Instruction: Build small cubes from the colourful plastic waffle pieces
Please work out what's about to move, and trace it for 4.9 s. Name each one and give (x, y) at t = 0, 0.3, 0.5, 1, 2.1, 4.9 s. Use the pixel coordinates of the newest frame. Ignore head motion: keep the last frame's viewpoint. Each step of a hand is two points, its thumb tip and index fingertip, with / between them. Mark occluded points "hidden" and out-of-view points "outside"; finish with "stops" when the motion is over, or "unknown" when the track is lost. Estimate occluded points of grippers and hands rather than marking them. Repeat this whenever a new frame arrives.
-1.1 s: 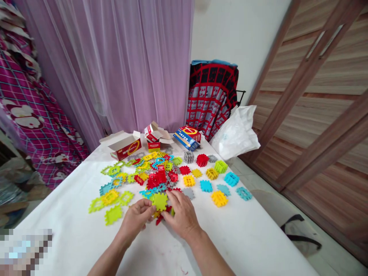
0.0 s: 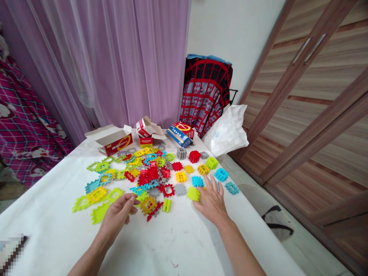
lime green window waffle tile: (115, 195) (115, 195) (115, 195) (115, 195) (154, 202) (211, 159)
left hand: (136, 196)/(136, 198) (136, 195)/(135, 198) (127, 191)/(126, 194) (90, 197)/(91, 195) (147, 212)/(148, 194) unknown
right hand: (197, 200)/(197, 191) (199, 195)/(200, 186) (211, 179)/(207, 175) (195, 192)/(191, 189) (174, 201)/(170, 194) (216, 165)/(208, 156)

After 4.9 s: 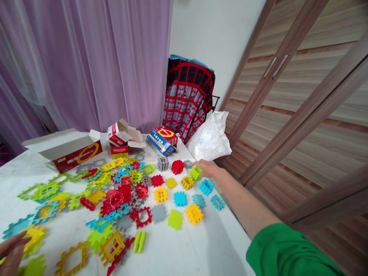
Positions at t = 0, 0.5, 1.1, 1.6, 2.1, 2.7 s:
lime green window waffle tile: hidden hidden outside outside outside (88, 273)
right hand: (201, 176)/(192, 166) (201, 177)/(193, 165) (193, 179)/(185, 169) (165, 213)/(157, 204) (155, 240)/(144, 230) (112, 244)/(118, 229)

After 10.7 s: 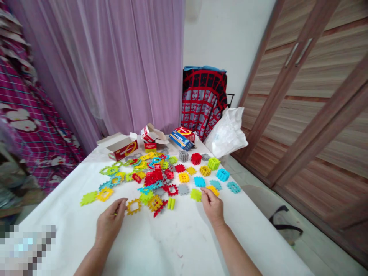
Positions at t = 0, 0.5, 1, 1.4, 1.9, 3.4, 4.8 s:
lime green solid waffle tile: (89, 198) (89, 198) (87, 202) (149, 201) (175, 202) (196, 192) (197, 193)
left hand: (125, 203)/(127, 201) (99, 202)/(100, 194) (94, 201)/(86, 200) (154, 208)/(149, 190) (170, 202)/(170, 204) (146, 202)/(145, 206) (146, 202)/(145, 205)
right hand: (205, 193)/(200, 190) (201, 198)/(199, 195) (202, 198)/(200, 195) (186, 197)/(184, 195) (180, 199)/(180, 194) (195, 200)/(199, 190) (198, 202)/(198, 191)

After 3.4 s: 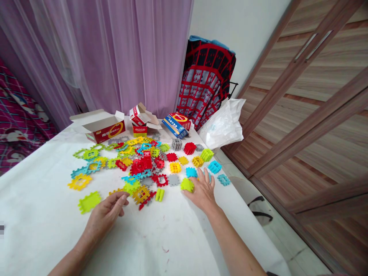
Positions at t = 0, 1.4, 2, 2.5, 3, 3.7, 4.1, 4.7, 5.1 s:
lime green solid waffle tile: (90, 202) (90, 202) (90, 202) (90, 202) (90, 202) (90, 202) (88, 204) (150, 200) (178, 187)
left hand: (129, 196)/(128, 198) (129, 196)/(128, 197) (123, 194)/(122, 195) (121, 193)/(120, 194) (121, 193)/(119, 194) (75, 201)/(74, 196) (90, 209)/(86, 199) (144, 196)/(153, 199) (142, 198)/(149, 197)
right hand: (184, 191)/(189, 181) (187, 193)/(188, 182) (214, 173)/(209, 172) (199, 193)/(195, 193) (197, 193)/(194, 193) (193, 194)/(191, 192) (184, 205)/(181, 201) (149, 209)/(153, 186) (179, 195)/(179, 180)

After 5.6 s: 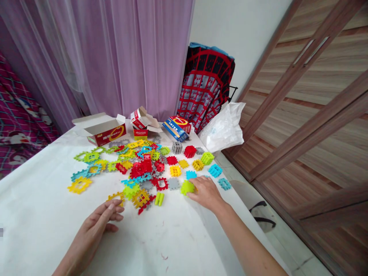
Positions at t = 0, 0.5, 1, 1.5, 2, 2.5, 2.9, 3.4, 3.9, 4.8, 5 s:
left hand: (116, 203)/(121, 202) (116, 204)/(121, 203) (118, 205)/(121, 203) (118, 205)/(121, 204) (119, 205)/(122, 203) (119, 205)/(122, 204) (120, 205)/(122, 204) (120, 206)/(122, 204) (151, 213)/(153, 208) (185, 203)/(180, 191) (185, 203)/(179, 191)
right hand: (189, 193)/(190, 187) (188, 194)/(189, 187) (187, 196)/(186, 185) (188, 197)/(184, 184) (190, 197)/(183, 184) (187, 197)/(185, 186) (188, 196)/(186, 184) (190, 204)/(184, 205) (196, 203)/(194, 194) stops

